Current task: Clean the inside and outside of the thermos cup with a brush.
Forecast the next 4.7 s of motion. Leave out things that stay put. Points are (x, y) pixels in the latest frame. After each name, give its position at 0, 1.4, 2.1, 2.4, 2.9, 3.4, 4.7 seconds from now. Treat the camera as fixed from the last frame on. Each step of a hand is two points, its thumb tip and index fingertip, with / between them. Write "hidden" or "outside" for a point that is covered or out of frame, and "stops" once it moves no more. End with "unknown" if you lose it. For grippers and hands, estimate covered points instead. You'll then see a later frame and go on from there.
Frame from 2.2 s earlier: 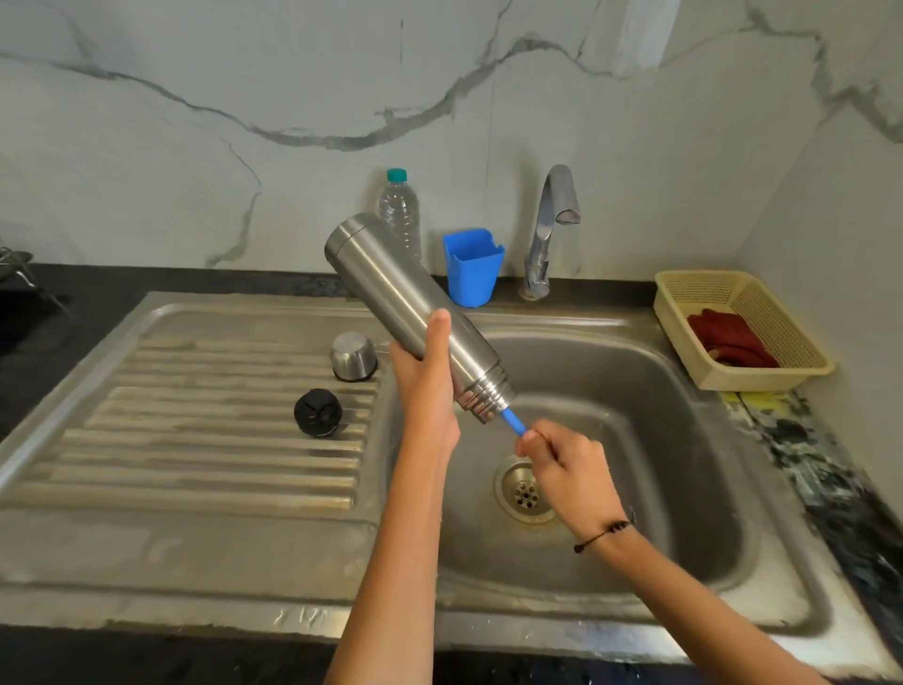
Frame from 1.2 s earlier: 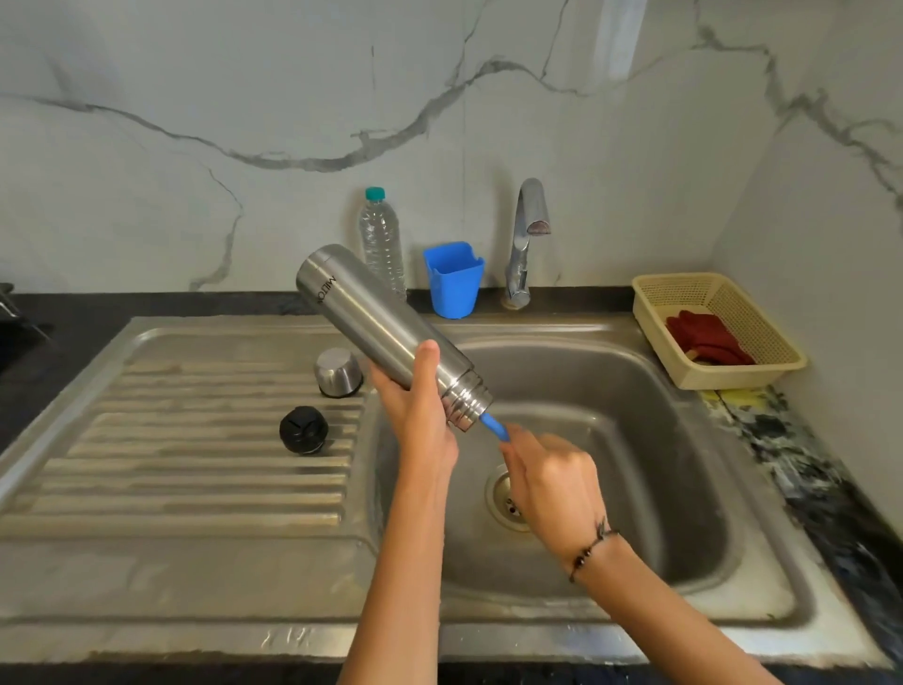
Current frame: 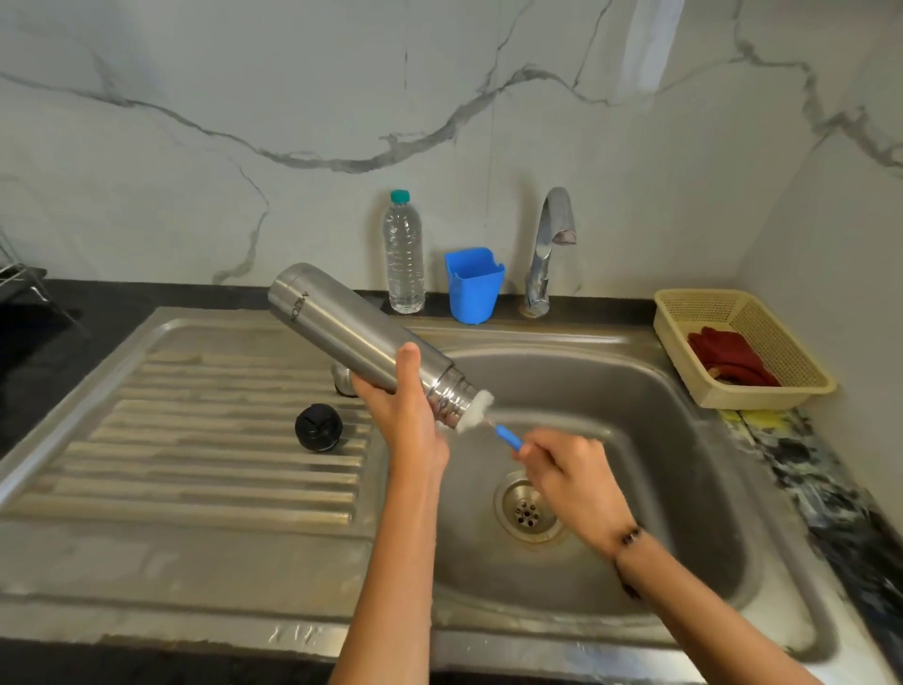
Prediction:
stainless steel thermos: (370, 343) (378, 349) (404, 344) (382, 347) (383, 353) (347, 345) (347, 352)
blue and white bottle brush: (483, 415) (492, 417) (498, 429) (497, 431) (497, 434) (514, 407) (533, 434)
left hand: (414, 347)/(367, 350) (416, 348)/(407, 351) (432, 348)/(430, 351) (417, 346)/(405, 354) (408, 350)/(417, 363) (385, 332)/(390, 341) (393, 353)/(382, 361)
right hand: (519, 438)/(517, 460) (543, 457)/(540, 465) (529, 454)/(528, 489) (556, 478)/(573, 506) (564, 474)/(579, 502) (616, 432)/(631, 470) (644, 467)/(639, 483)

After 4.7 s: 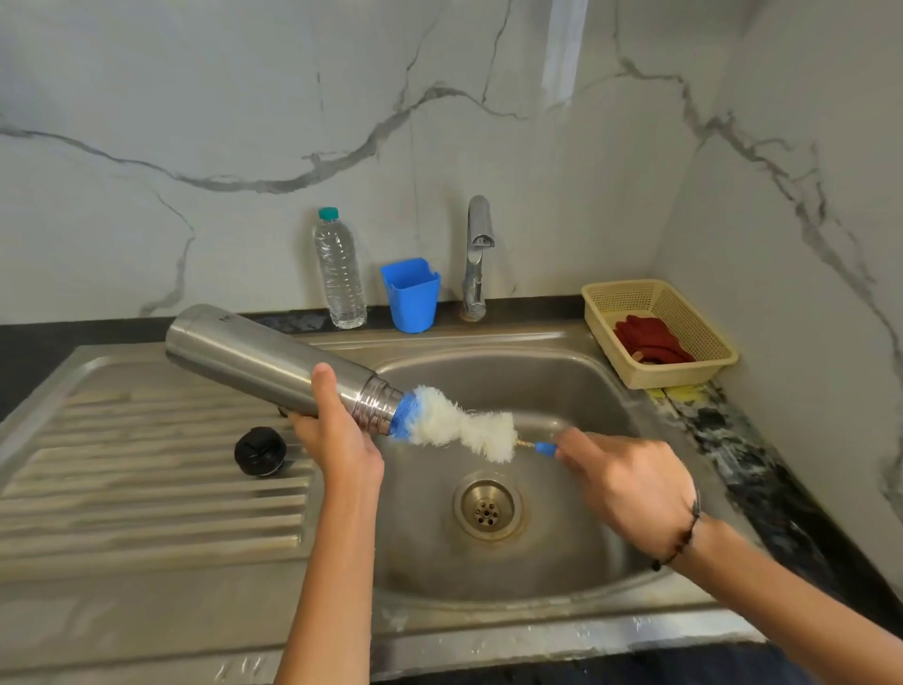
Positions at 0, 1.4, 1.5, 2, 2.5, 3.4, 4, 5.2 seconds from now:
stainless steel thermos: (279, 370) (278, 363) (289, 357) (280, 373) (297, 347) (290, 389) (293, 340) (352, 352)
blue and white bottle brush: (468, 429) (473, 451) (482, 453) (483, 439) (492, 448) (499, 427) (514, 441) (423, 250)
left hand: (326, 366)/(319, 376) (323, 367)/(318, 374) (337, 367)/(323, 368) (326, 372)/(313, 384) (346, 360)/(315, 359) (332, 364)/(333, 397) (344, 355)/(328, 352) (373, 362)/(376, 359)
right hand: (570, 447)/(568, 463) (555, 469)/(581, 503) (565, 474)/(593, 507) (574, 447)/(600, 471) (578, 466)/(602, 508) (603, 441)/(618, 446) (608, 452)/(643, 492) (480, 240)/(460, 236)

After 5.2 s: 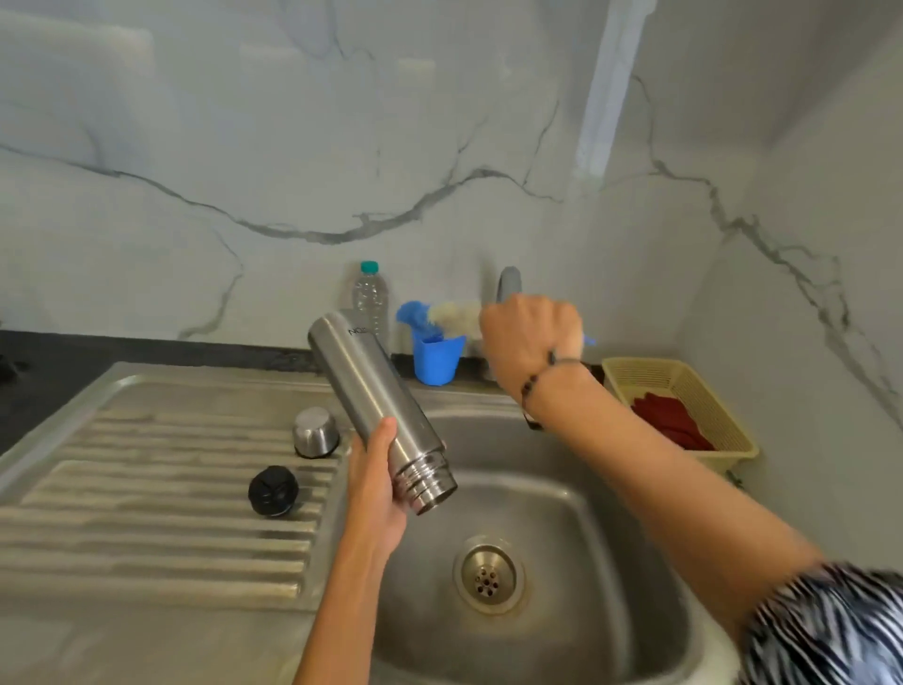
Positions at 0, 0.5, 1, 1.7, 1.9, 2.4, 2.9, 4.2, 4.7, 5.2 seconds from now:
stainless steel thermos: (378, 405) (379, 409) (374, 406) (361, 428) (353, 435) (363, 430) (355, 425) (399, 448) (393, 458) (371, 421)
blue and white bottle brush: (459, 319) (438, 326) (439, 310) (453, 355) (467, 384) (463, 386) (471, 514) (494, 386) (494, 407) (490, 499)
left hand: (399, 419)/(399, 414) (391, 427)/(397, 416) (390, 425)/(393, 412) (346, 420)/(386, 431) (341, 426)/(387, 432) (352, 421)/(403, 426) (342, 420)/(384, 430) (373, 426)/(412, 433) (386, 421)/(427, 438) (351, 429)/(394, 440)
right hand: (513, 317)/(495, 309) (476, 288)/(467, 306) (491, 291)/(479, 312) (516, 422)/(504, 424) (525, 449)/(523, 477) (543, 444)/(514, 395) (578, 545)/(527, 496) (587, 444)/(548, 395) (596, 459)/(549, 405) (603, 529)/(548, 480)

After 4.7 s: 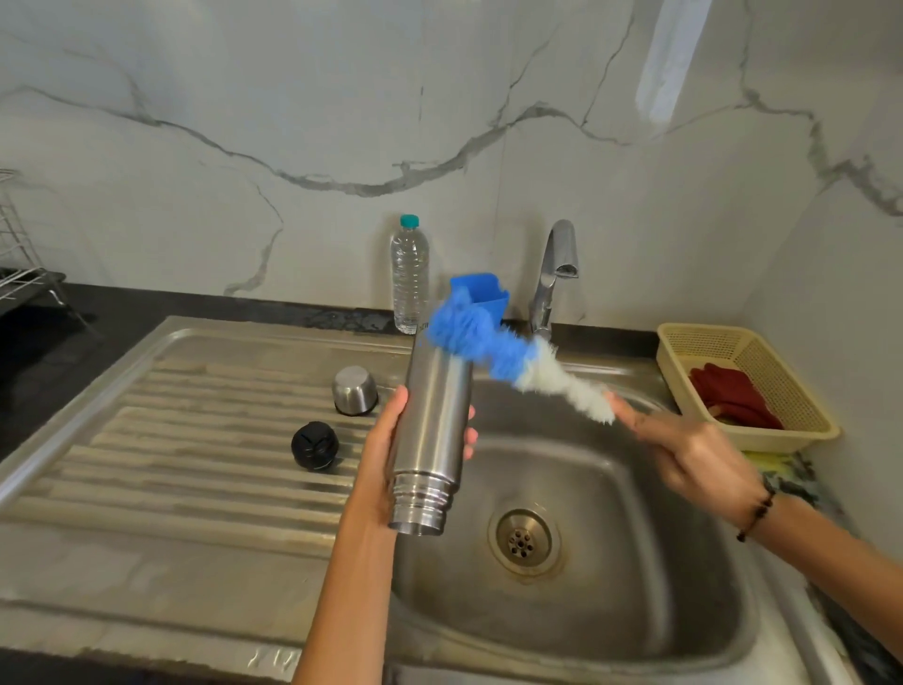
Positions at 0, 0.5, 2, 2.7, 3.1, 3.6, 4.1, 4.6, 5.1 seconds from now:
stainless steel thermos: (433, 421) (411, 382) (398, 381) (404, 455) (423, 421) (419, 414) (415, 418) (410, 422) (404, 422)
blue and white bottle brush: (542, 373) (534, 468) (502, 469) (495, 444) (528, 371) (507, 352) (498, 461) (492, 382) (500, 361)
left hand: (427, 383)/(468, 403) (391, 389)/(434, 402) (374, 418)/(394, 424) (385, 360)/(406, 348) (399, 395)/(427, 404) (407, 374)/(457, 384) unknown
right hand: (653, 434)/(605, 374) (658, 508)/(599, 453) (617, 507)/(564, 458) (611, 484)/(566, 441) (626, 429)/(594, 376) (593, 420)/(566, 367) (609, 489)/(561, 444) (591, 440)/(556, 387) (590, 423)/(558, 371)

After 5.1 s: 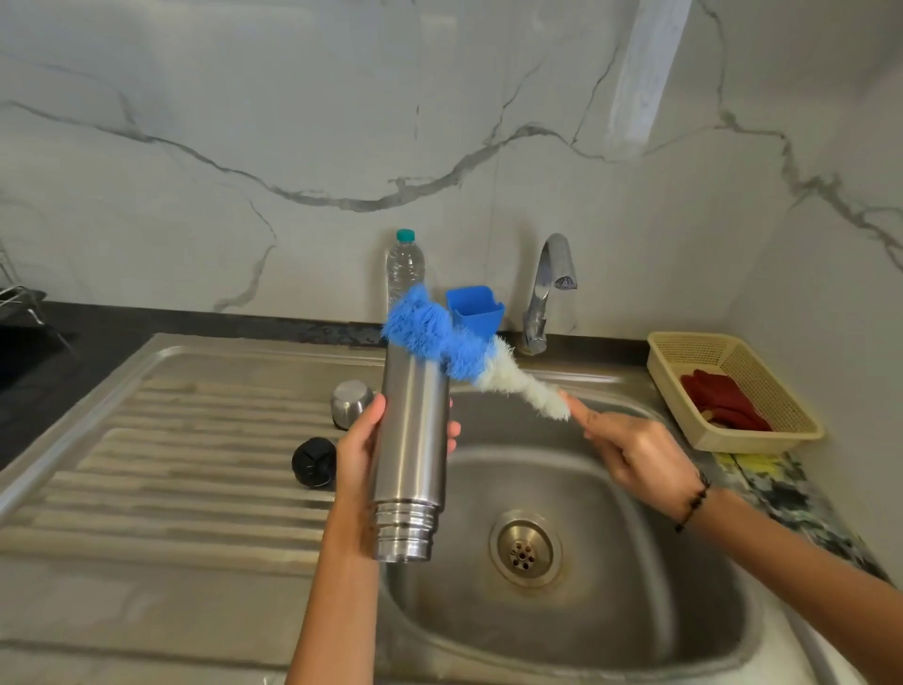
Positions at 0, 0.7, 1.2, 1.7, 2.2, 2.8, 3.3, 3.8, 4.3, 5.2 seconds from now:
stainless steel thermos: (412, 435) (408, 441) (399, 437) (390, 434) (432, 451) (419, 438) (415, 441) (416, 443) (423, 450) (415, 454)
blue and white bottle brush: (504, 371) (506, 427) (494, 463) (507, 425) (492, 371) (476, 390) (478, 394) (464, 397) (480, 390) (471, 397)
left hand: (398, 396)/(443, 399) (390, 403)/(424, 404) unknown
right hand: (594, 430)/(561, 379) (603, 473)/(564, 421) (595, 493)/(552, 446) (593, 472)/(563, 425) (576, 453)/(557, 394) (543, 490)/(526, 431) (541, 496)/(520, 442) (531, 498)/(512, 444) (540, 489)/(530, 432) (532, 502)/(518, 452)

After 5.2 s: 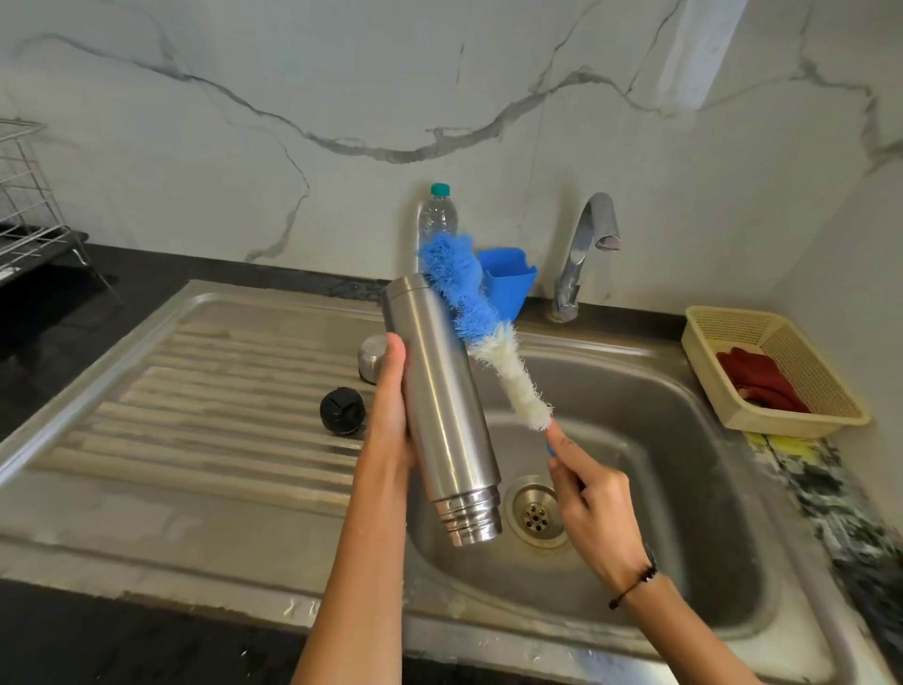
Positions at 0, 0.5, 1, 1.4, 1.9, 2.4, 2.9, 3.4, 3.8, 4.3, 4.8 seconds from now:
stainless steel thermos: (442, 407) (443, 412) (460, 386) (462, 383) (458, 391) (469, 393) (472, 393) (474, 396) (478, 409) (477, 383) (481, 378)
blue and white bottle brush: (501, 354) (507, 353) (515, 305) (570, 378) (557, 389) (561, 376) (549, 378) (529, 372) (557, 321) (522, 246) (516, 253)
left hand: (408, 328)/(447, 346) (422, 336)/(454, 353) (491, 374)/(436, 336) (501, 388)/(445, 345) (500, 397)/(444, 348) (507, 394)/(447, 349) (512, 395)/(454, 350) (514, 395)/(454, 346) (455, 352)/(432, 356) (442, 353)/(446, 353) (454, 345)/(478, 351)
right hand: (556, 462)/(546, 412) (563, 451)/(554, 409) (632, 366)/(582, 314) (701, 451)/(637, 386) (682, 449)/(620, 386) (681, 445)/(631, 371) (655, 445)/(608, 371) (635, 443)/(593, 359) (659, 386)/(618, 320) (559, 231)/(557, 246) (548, 229)/(552, 241)

